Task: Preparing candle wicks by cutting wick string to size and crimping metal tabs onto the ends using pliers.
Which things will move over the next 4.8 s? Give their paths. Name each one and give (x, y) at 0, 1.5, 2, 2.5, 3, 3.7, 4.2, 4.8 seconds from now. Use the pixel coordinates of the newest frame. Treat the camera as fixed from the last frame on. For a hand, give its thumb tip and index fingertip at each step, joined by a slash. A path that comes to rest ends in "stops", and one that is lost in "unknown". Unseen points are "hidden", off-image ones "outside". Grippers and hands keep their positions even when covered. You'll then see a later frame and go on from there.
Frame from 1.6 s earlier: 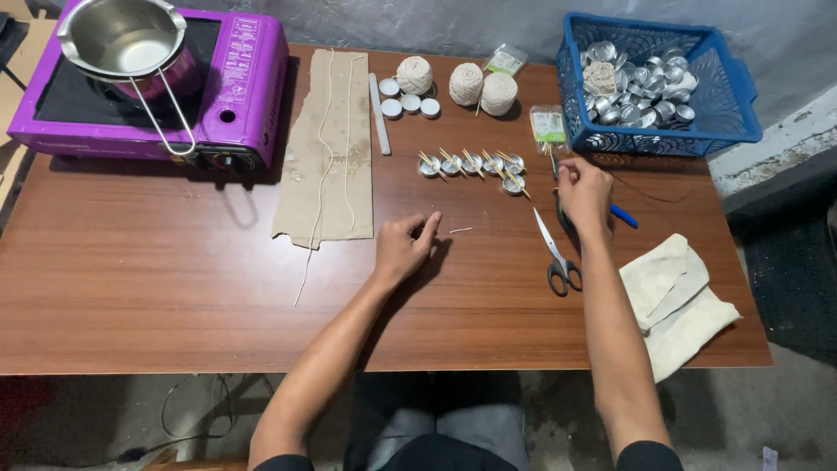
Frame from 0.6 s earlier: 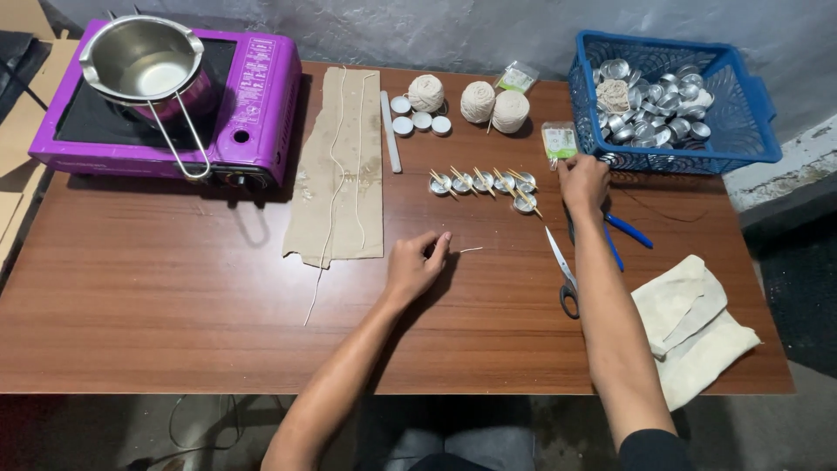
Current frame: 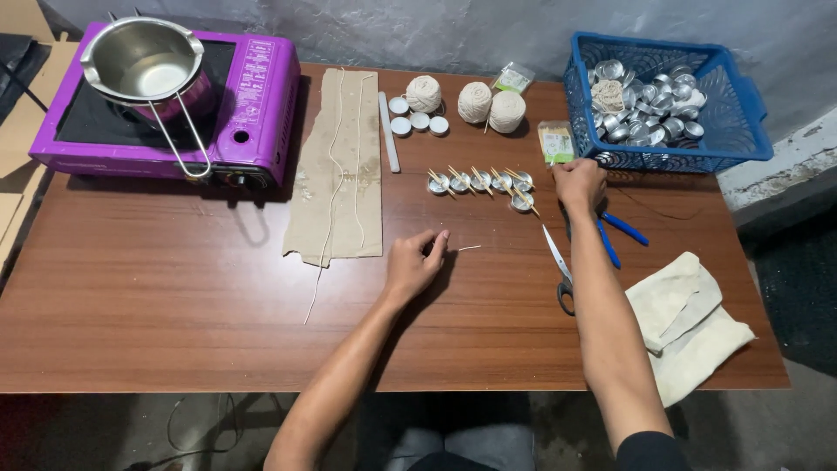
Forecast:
pair of wooden toothpicks: hidden (482, 230) (466, 244) (467, 246) (461, 240) (465, 247) stops
left hand: (445, 236)/(442, 250) (444, 240)/(444, 213) (444, 243)/(453, 232) (450, 247)/(454, 239) (446, 242)/(449, 239) (456, 249)/(461, 244) stops
right hand: (560, 169)/(561, 168) (498, 244)/(496, 242) (479, 251)/(478, 250) (479, 243)/(475, 240) (471, 249)/(469, 237) (476, 246)/(472, 247) (475, 248)/(470, 244) (478, 247)/(473, 250)

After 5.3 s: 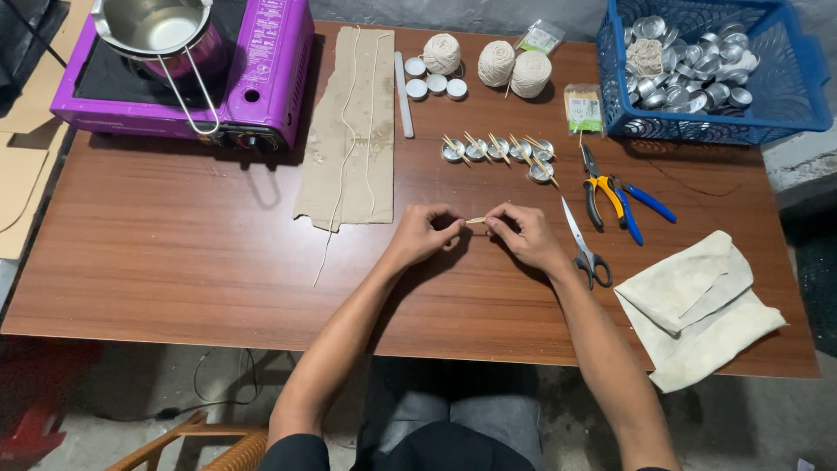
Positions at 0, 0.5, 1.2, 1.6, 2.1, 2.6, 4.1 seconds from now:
left hand: (463, 225)/(468, 221) (463, 226)/(467, 220) (464, 218)/(466, 209) (458, 203)/(460, 194) (463, 208)/(462, 200) stops

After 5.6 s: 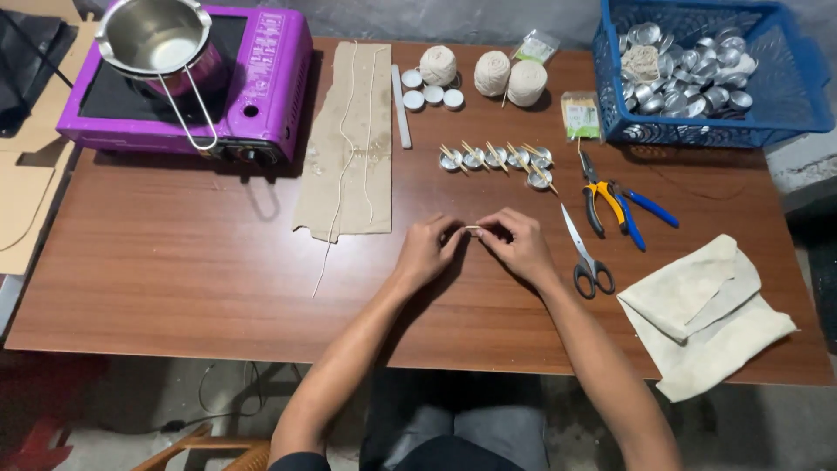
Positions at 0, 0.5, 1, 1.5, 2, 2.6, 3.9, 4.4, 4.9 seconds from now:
pair of wooden toothpicks: (472, 228) (472, 227) (471, 227) (469, 226) (471, 225) (471, 227) (463, 209) (469, 210) (475, 212)
short white wick piece: (479, 226) (479, 226) (479, 226) (479, 226) (479, 226) (479, 226) (479, 226) (481, 223) (501, 198)
left hand: (463, 232)/(466, 227) (463, 235)/(465, 227) (462, 235)/(464, 226) (463, 234)/(466, 222) (461, 232)/(468, 226) (465, 230)/(467, 225) (450, 217)/(453, 214) (456, 219)/(459, 216) (462, 222)/(466, 216)
right hand: (478, 232)/(477, 224) (479, 229)/(477, 223) (478, 229)/(476, 223) (478, 230)/(475, 226) (478, 226)/(474, 222) (478, 228)/(475, 224) (496, 218)/(495, 202) (492, 224)/(495, 221) (509, 205)/(506, 203)

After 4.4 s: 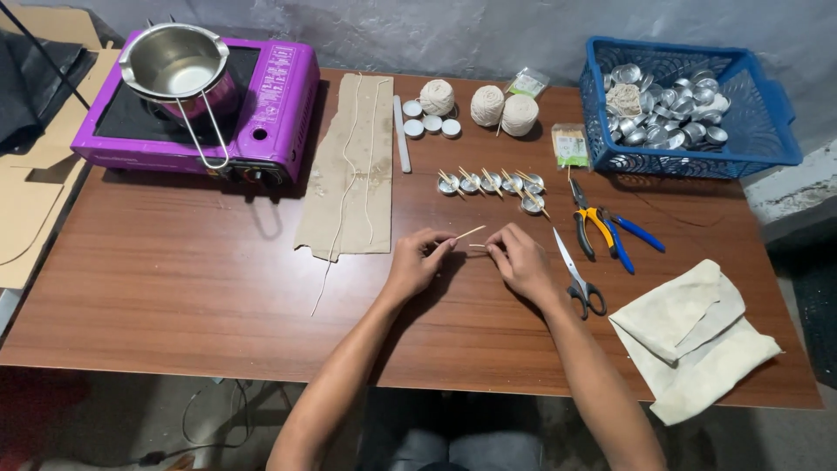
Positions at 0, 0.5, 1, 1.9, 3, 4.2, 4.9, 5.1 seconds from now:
short white wick piece: (479, 246) (498, 222) (492, 229) (489, 229) (483, 237) stops
right hand: (489, 247)/(491, 245) (505, 229)/(502, 227) (496, 236)/(494, 234) (499, 235)/(496, 233) (488, 240)/(482, 227) (486, 244)/(488, 226) (488, 240)/(491, 239) (487, 240)/(489, 239)

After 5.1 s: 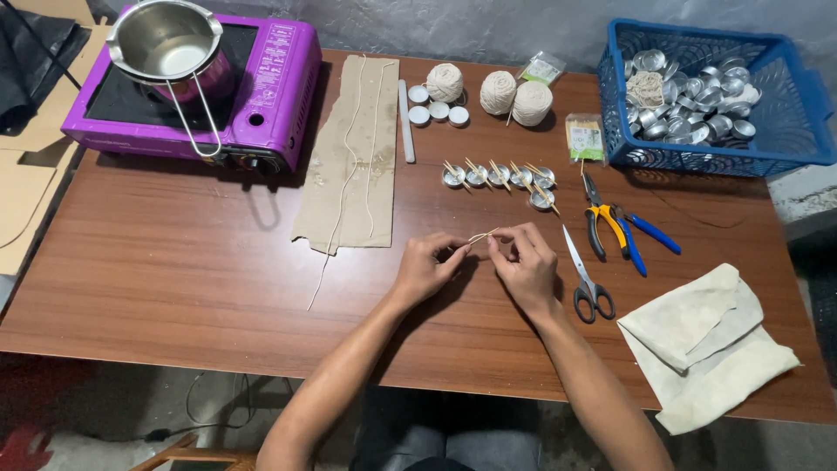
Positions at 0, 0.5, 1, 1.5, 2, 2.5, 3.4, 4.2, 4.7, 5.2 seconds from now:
pair of wooden toothpicks: (480, 237) (480, 236) (485, 237) (476, 244) (473, 244) (473, 246) (470, 247) (477, 255) stops
short white wick piece: (484, 235) (486, 231) (486, 237) (481, 249) (481, 247) (481, 252) (474, 252) (480, 259) stops
left hand: (467, 248)/(470, 245) (466, 247)/(469, 243) (466, 249)/(469, 243) (462, 251)/(467, 244) (461, 249)/(464, 245) (464, 251)/(467, 248) (467, 253)/(471, 250) (473, 264)/(475, 257) (467, 260)/(470, 263) (468, 261)/(474, 257)
right hand: (492, 238)/(494, 237) (484, 246)/(487, 245) (494, 241)/(498, 225) (488, 244)/(484, 238) (485, 248)/(480, 237) (484, 247)/(478, 242) (476, 250)/(471, 239) (485, 252)/(479, 250) stops

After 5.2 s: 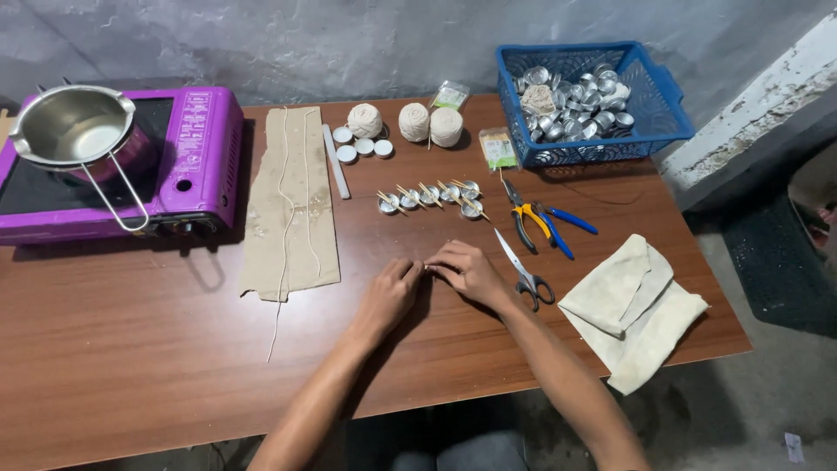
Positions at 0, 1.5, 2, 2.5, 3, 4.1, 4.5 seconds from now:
thin dark wire: (603, 201) (603, 201) (603, 196) hidden hidden (456, 335) (454, 329)
right hand: (431, 267)/(426, 266) (458, 238)/(459, 233) (556, 182)/(558, 175) (568, 169)/(567, 165) (586, 158)/(585, 153) (430, 267)/(420, 259) (427, 272)/(419, 259)

